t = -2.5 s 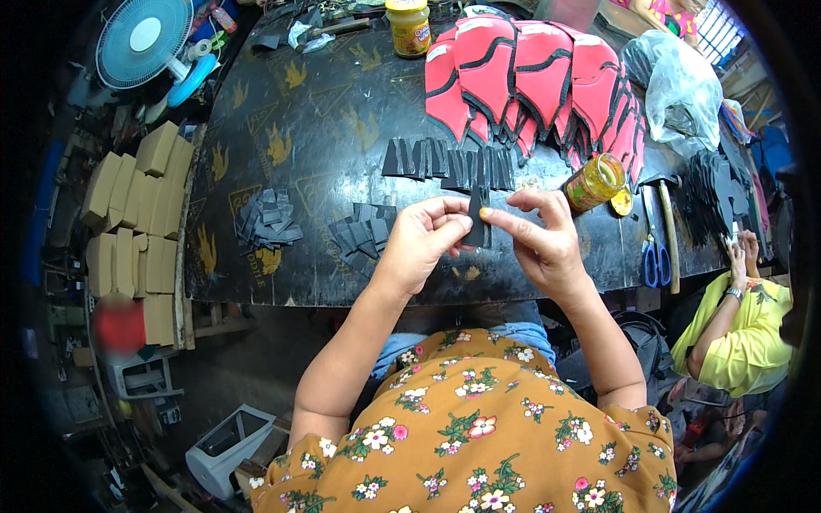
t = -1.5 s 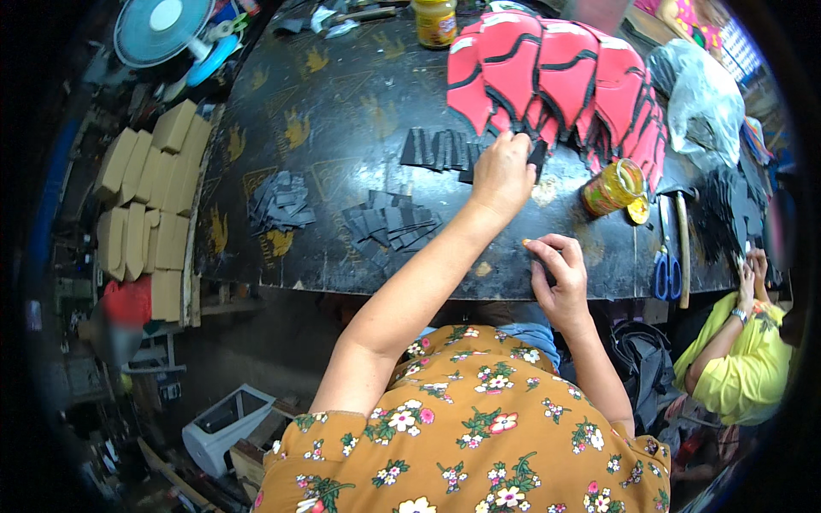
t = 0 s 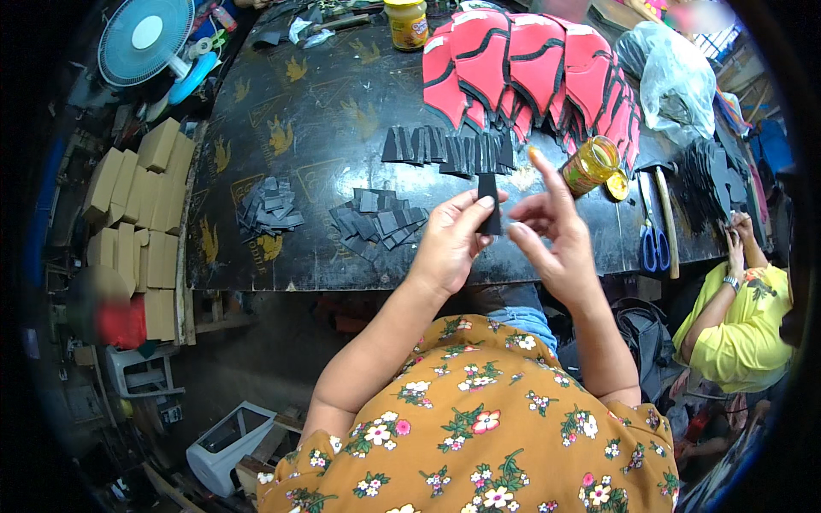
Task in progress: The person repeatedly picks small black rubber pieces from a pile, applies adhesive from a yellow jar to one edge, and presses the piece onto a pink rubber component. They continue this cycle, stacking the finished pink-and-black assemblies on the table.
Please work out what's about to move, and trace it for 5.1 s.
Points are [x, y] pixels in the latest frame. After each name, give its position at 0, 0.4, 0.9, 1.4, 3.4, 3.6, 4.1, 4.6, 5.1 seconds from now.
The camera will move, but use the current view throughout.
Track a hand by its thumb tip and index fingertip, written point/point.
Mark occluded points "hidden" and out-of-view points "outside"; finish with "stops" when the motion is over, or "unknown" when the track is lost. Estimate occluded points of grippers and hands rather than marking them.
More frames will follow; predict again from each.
small black tapered rubber piece: hidden hidden hidden hidden hidden [415, 211] [455, 218] [444, 210] [475, 209]
left hand: [483, 201]/[497, 192] [489, 209]/[492, 191] [492, 212]/[494, 199] [485, 208]/[494, 196] [402, 252]/[404, 219] [399, 233]/[403, 211] [448, 221]/[443, 207] [439, 224]/[434, 202] [472, 220]/[475, 199]
right hand: [515, 231]/[539, 157] [507, 226]/[525, 169] [521, 209]/[504, 188] [520, 221]/[502, 203] [595, 192]/[612, 157] [590, 183]/[604, 153] [623, 196]/[630, 177] [577, 222]/[589, 191] [498, 209]/[495, 168]

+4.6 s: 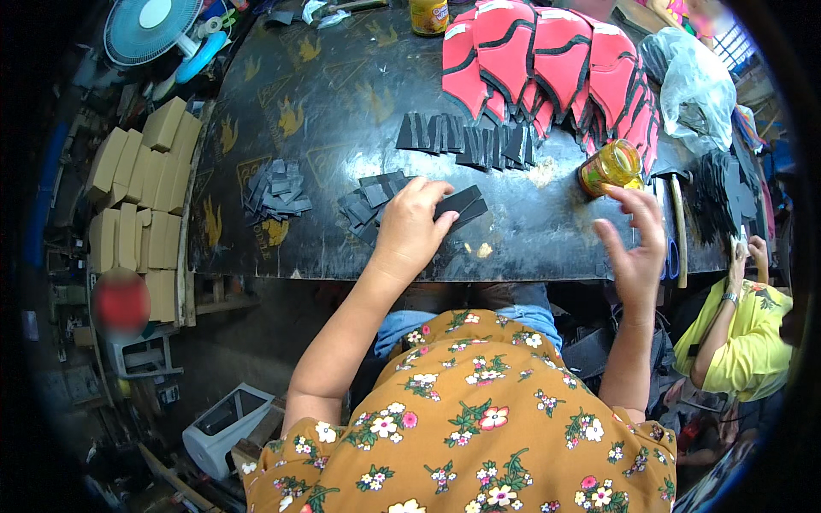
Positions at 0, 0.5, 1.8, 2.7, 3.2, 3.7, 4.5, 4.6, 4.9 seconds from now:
small black tapered rubber piece: [458, 201] [491, 203] [501, 131] hidden hidden hidden hidden hidden hidden
small black tapered rubber piece: [470, 212] [470, 212] [470, 212] [488, 205] [486, 196] [490, 191] hidden hidden hidden
left hand: [452, 216]/[448, 192] [488, 214]/[491, 192] [499, 143]/[491, 129] [482, 204]/[484, 189] [481, 194]/[483, 177] [483, 186]/[483, 171] [456, 207]/[453, 189] [447, 227]/[446, 206] [455, 212]/[455, 191]
right hand: [595, 225]/[608, 194] [515, 205]/[515, 162] [541, 225]/[535, 200] [528, 213]/[514, 187] [527, 236]/[503, 217] [527, 240]/[503, 217] [591, 209]/[614, 184] [615, 186]/[636, 157] [607, 180]/[624, 156]

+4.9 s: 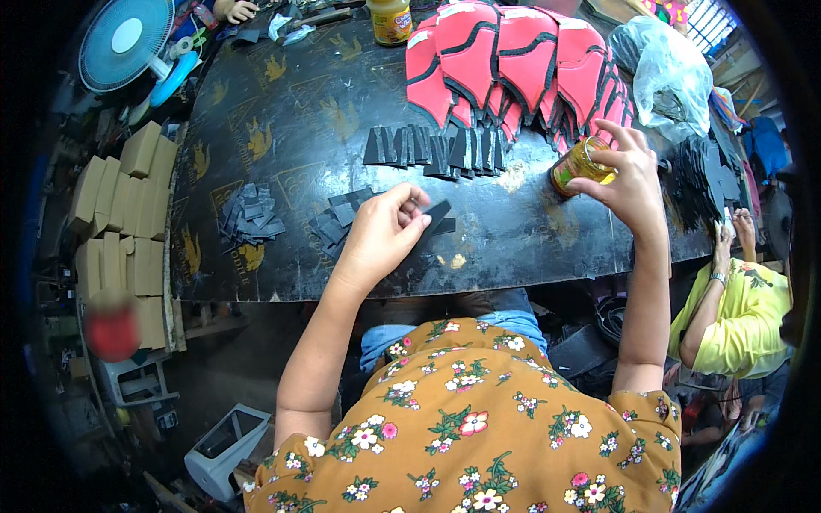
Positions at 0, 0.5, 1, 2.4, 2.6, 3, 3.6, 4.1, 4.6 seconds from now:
small black tapered rubber piece: [432, 217] [470, 202] [470, 201] hidden hidden hidden hidden hidden hidden
small black tapered rubber piece: [444, 226] hidden hidden [451, 224] [448, 212] [477, 213] [467, 207] [429, 146] [409, 135]
left hand: [427, 224]/[426, 203] [463, 209]/[463, 189] [463, 205]/[467, 189] [441, 230]/[436, 222] [445, 219]/[445, 210] [468, 218]/[475, 196] [458, 212]/[467, 193] [422, 150]/[420, 133] [409, 142]/[404, 130]
right hand: [581, 179]/[597, 152] [559, 227]/[547, 209] [511, 229]/[481, 208] [579, 185]/[596, 159] [604, 165]/[624, 149] [527, 225]/[506, 198] [514, 249]/[485, 231] [514, 248]/[496, 230] [513, 246]/[504, 220]

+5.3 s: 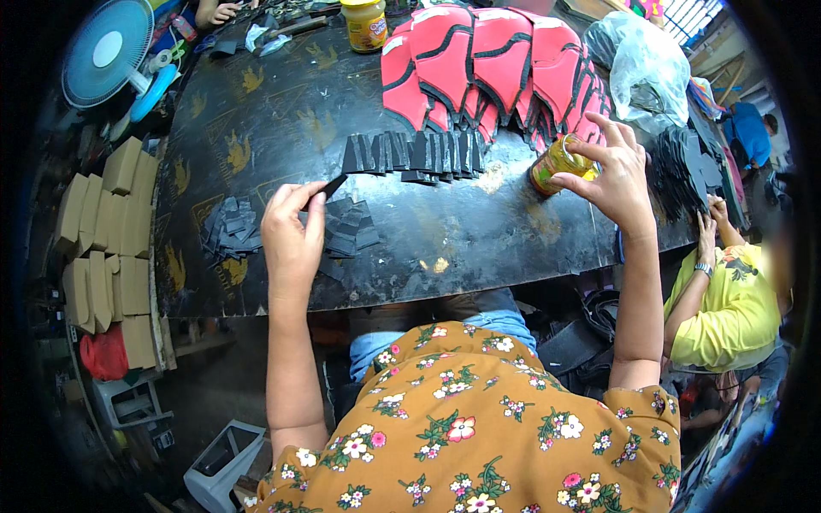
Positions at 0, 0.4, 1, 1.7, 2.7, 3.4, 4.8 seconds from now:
small black tapered rubber piece: [328, 190] [428, 205] [458, 218] [408, 144] hidden hidden hidden
small black tapered rubber piece: hidden hidden hidden hidden hidden [405, 203] [398, 150]
left hand: [323, 198]/[322, 189] [423, 216]/[420, 194] [452, 225]/[455, 201] [403, 150]/[398, 134] [352, 246]/[342, 229] [399, 211]/[397, 188] [395, 150]/[388, 142]
right hand: [563, 182]/[580, 153] [595, 181]/[608, 159] [487, 212]/[462, 190] [493, 249]/[482, 221] [567, 186]/[587, 154] [577, 210]/[587, 182] [490, 250]/[478, 223]

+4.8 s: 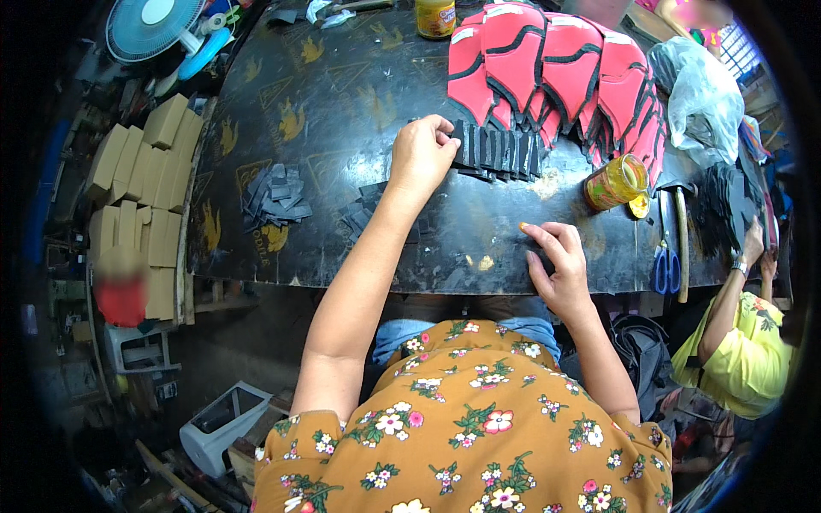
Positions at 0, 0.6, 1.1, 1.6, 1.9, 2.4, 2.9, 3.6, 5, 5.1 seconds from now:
small black tapered rubber piece: hidden hidden [444, 210] [498, 209] [502, 214] [500, 201] [441, 136] hidden hidden hidden
left hand: [453, 141]/[447, 131] [418, 237]/[409, 213] [434, 218]/[433, 192] [489, 217]/[492, 190] [493, 216]/[496, 191] [490, 205]/[493, 182] [433, 140]/[430, 124] [429, 234]/[425, 204] [503, 203]/[502, 178] [498, 196]/[498, 174]
right hand: [534, 256]/[527, 227] [578, 229]/[593, 201] [615, 193]/[632, 169] [567, 234]/[553, 211] [536, 211]/[512, 187] [534, 223]/[513, 204] [537, 252]/[529, 227] [615, 202]/[640, 174] [545, 232]/[521, 203] [551, 255]/[522, 234]

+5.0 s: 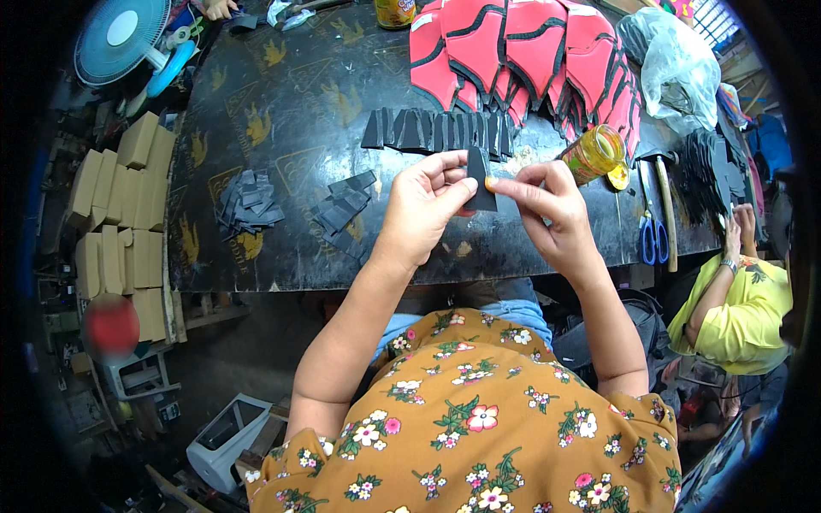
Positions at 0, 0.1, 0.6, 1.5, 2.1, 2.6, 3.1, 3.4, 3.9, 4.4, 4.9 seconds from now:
small black tapered rubber piece: [478, 180] [475, 174] [478, 171] [399, 122] [373, 126] stops
small black tapered rubber piece: hidden hidden hidden hidden hidden hidden [434, 176] [444, 190] [451, 176] [474, 185] [469, 182]
left hand: [474, 181]/[472, 156] [469, 175]/[468, 152] [474, 172]/[471, 150] [398, 118]/[393, 110] [341, 185]/[338, 160] [361, 203]/[351, 167] [430, 192]/[422, 180] [452, 206]/[426, 181] [448, 190]/[442, 175] [465, 189]/[465, 168] [462, 185]/[466, 168]
right hand: [521, 207]/[492, 179] [529, 230]/[496, 210] [523, 220]/[491, 197] [509, 241]/[497, 212] [509, 236]/[500, 209] [549, 223]/[557, 190] [585, 168]/[599, 137] [625, 159]/[641, 135] [555, 210]/[545, 186] [501, 181]/[477, 155] [512, 202]/[485, 178]

